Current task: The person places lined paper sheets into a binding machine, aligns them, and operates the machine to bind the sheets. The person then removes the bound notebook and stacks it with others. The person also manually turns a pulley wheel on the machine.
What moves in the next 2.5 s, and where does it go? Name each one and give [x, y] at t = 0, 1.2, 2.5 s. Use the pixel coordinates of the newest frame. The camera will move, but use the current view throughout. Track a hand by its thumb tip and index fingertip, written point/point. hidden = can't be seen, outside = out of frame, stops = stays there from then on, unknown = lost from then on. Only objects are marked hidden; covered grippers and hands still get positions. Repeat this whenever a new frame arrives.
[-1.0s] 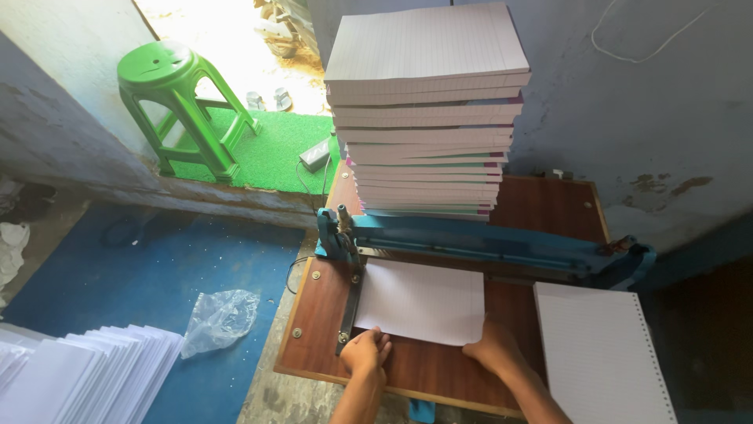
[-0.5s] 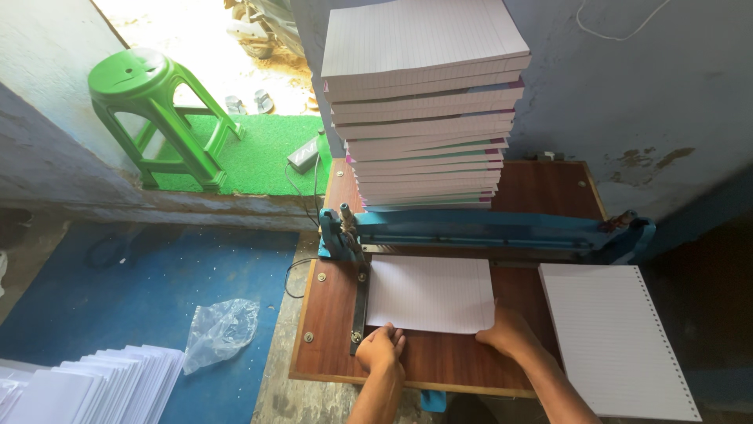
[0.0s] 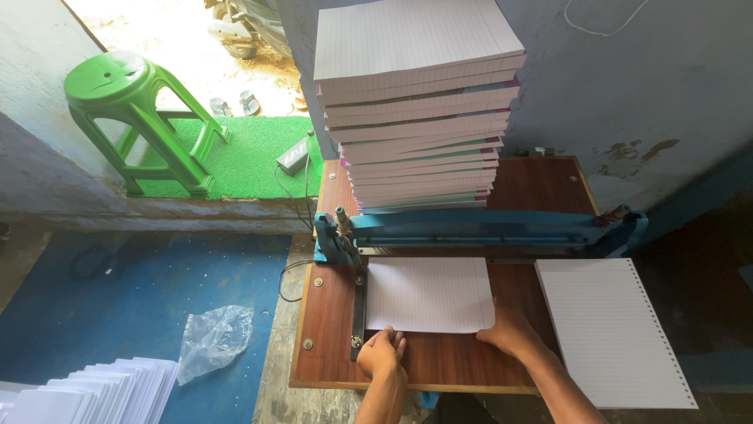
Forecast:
thin bunch of lined paper sheets: [428, 294] [429, 291] [468, 288]
left hand: [387, 329]/[390, 329] [386, 326]/[389, 325] [458, 313]/[466, 299]
right hand: [481, 333]/[487, 311] [483, 308]/[490, 306] [550, 278]/[527, 297]

